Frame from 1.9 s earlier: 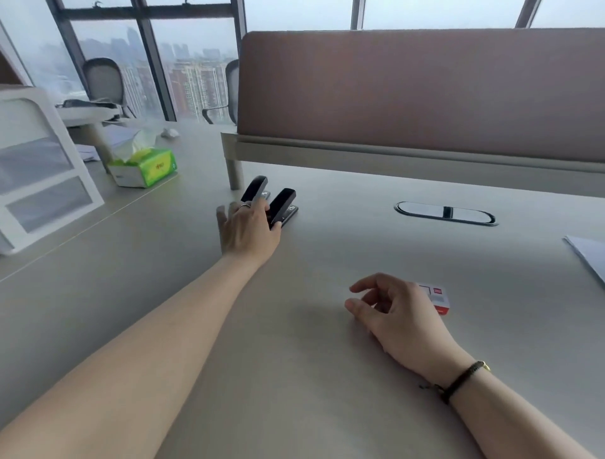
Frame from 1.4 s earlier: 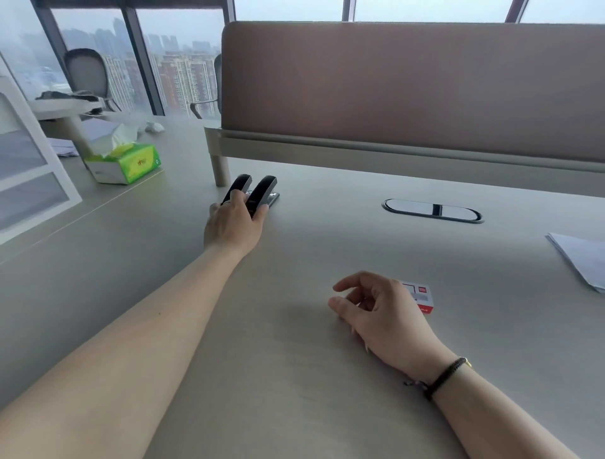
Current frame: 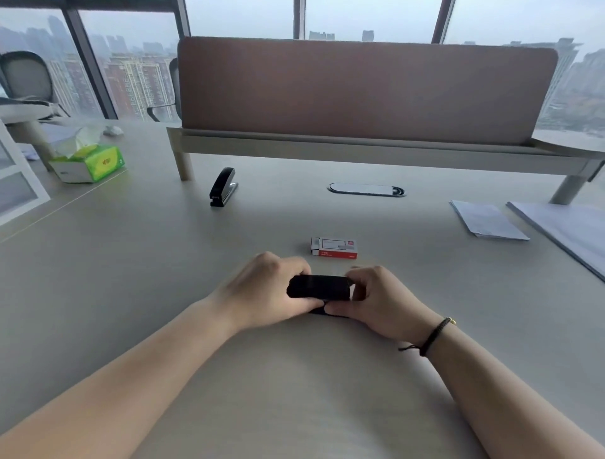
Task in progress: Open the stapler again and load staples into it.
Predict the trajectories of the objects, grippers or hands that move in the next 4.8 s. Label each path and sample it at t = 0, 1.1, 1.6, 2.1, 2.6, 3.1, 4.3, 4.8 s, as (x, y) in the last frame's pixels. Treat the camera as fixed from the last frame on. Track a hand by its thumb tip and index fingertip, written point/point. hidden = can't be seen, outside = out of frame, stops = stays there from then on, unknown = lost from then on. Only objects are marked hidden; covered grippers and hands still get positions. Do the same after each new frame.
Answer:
black stapler: (319, 292) (299, 296) (291, 305) (297, 306) stops
left hand: (321, 298)/(306, 281) (261, 274)/(257, 273) (267, 276)/(268, 275) (313, 257)/(316, 228) (302, 251)/(313, 241) (313, 242)/(301, 248) (305, 234)/(302, 241) (306, 235)/(306, 242)
right hand: (325, 307)/(341, 303) (349, 311)/(362, 302) (348, 316)/(359, 304) (323, 251)/(328, 235) (322, 256)/(325, 241) stops

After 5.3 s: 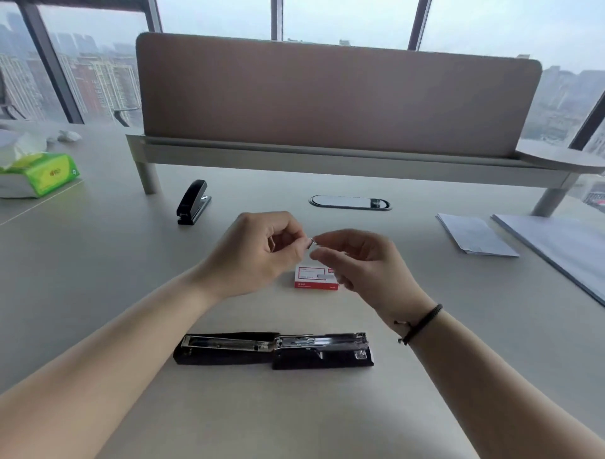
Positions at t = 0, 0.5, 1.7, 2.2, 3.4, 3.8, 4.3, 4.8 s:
black stapler: (274, 350) (274, 350) (295, 345) (295, 347) (282, 327) (286, 323) (316, 326) (315, 328)
small strip of staples: (310, 243) (345, 280) (359, 338) (359, 341) hidden hidden hidden hidden
left hand: (308, 241)/(301, 250) (340, 283)/(336, 288) (328, 351)/(323, 337) (328, 352)/(322, 336) (248, 331)/(234, 314) (282, 309)/(263, 278) (312, 342)/(309, 318) (311, 345)/(309, 323)
right hand: (318, 252)/(317, 246) (356, 301)/(337, 284) (356, 348)/(353, 341) (356, 353)/(347, 341) (347, 346)/(354, 338) (344, 347)/(350, 338) (357, 301)/(348, 310) (352, 312)/(351, 300)

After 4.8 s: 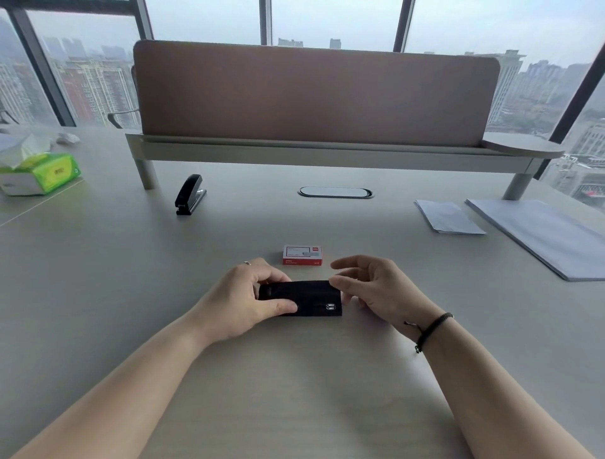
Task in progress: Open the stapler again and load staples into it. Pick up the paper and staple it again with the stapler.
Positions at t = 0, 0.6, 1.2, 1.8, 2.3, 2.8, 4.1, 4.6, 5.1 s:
black stapler: (302, 297) (302, 303) (302, 303) (302, 303) (302, 303) (302, 303) (315, 302) (315, 303) (322, 309)
small white sheet of paper: (450, 217) (450, 217) (450, 217) (455, 210) (422, 196) (376, 214) (349, 261) (350, 262) (355, 267)
left hand: (296, 306)/(294, 288) (336, 230)/(338, 236) (434, 213)/(433, 215) (446, 228)/(440, 220) (400, 201)/(400, 203) (369, 268)/(367, 249) (338, 259)/(313, 274) (336, 263)/(313, 275) (342, 251)/(322, 275)
right hand: (330, 278)/(330, 269) (364, 243)/(365, 241) (447, 236)/(445, 227) (451, 237)/(448, 223) (451, 206)/(449, 216) (387, 243)/(377, 247) (370, 278)/(372, 278) (370, 278)/(372, 276) (362, 280)/(366, 272)

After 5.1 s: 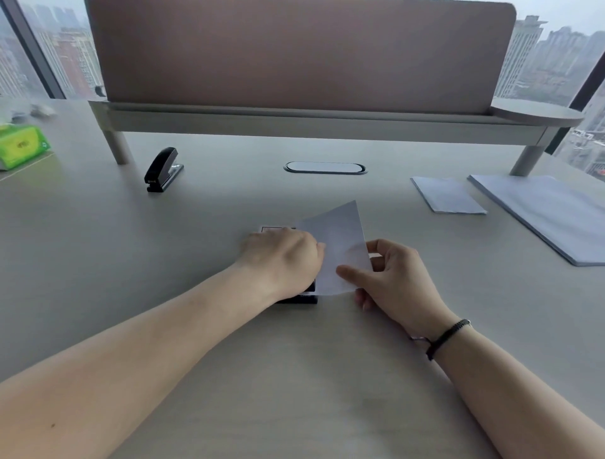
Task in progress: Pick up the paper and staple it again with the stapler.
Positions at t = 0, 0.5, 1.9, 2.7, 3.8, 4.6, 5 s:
black stapler: (297, 296) (296, 295) (256, 293) stops
small white sheet of paper: (336, 250) (335, 245) (262, 227) (245, 310) (251, 357) (244, 350) (279, 316)
left hand: (320, 232)/(296, 258) (320, 237)/(298, 265) (255, 256)/(260, 255) (242, 279)/(256, 289) (253, 284)/(269, 289) (259, 294)/(243, 289) (255, 259)/(264, 262)
right hand: (340, 265)/(345, 256) (338, 278)/(341, 271) (291, 233)/(323, 176) (265, 279)/(278, 305) (269, 287)/(278, 300) (276, 286)/(284, 295) (304, 267)/(309, 272)

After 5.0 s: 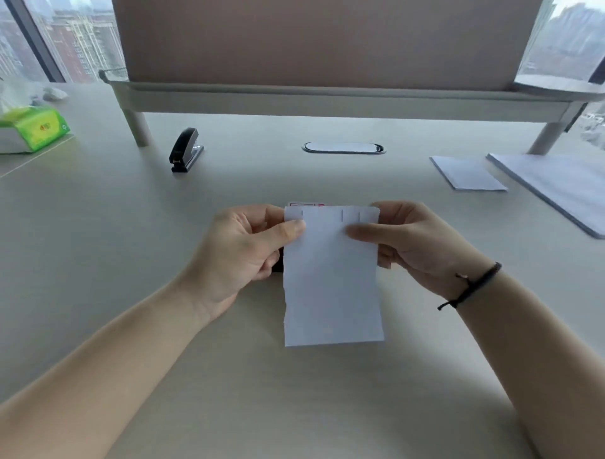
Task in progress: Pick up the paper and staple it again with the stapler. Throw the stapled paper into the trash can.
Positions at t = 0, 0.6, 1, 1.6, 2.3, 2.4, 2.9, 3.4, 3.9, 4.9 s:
black stapler: (278, 263) (278, 263) (278, 263) (278, 263) (278, 263) (278, 263) (278, 263) (296, 254) (259, 230) (206, 145)
red and white staple box: (306, 203) (306, 203) (306, 203) (306, 203) (306, 203) (306, 203) (306, 203) (306, 203) (306, 203) (278, 154)
small white sheet of paper: (333, 275) hidden outside outside outside outside hidden hidden hidden hidden
left hand: (300, 227)/(308, 230) outside outside outside outside outside outside (262, 258)/(266, 226) (234, 247)/(238, 225) (205, 160)/(194, 150)
right hand: (345, 235)/(349, 240) outside outside outside outside outside outside (315, 254)/(325, 221) (320, 217)/(311, 191) (290, 158)/(287, 155)

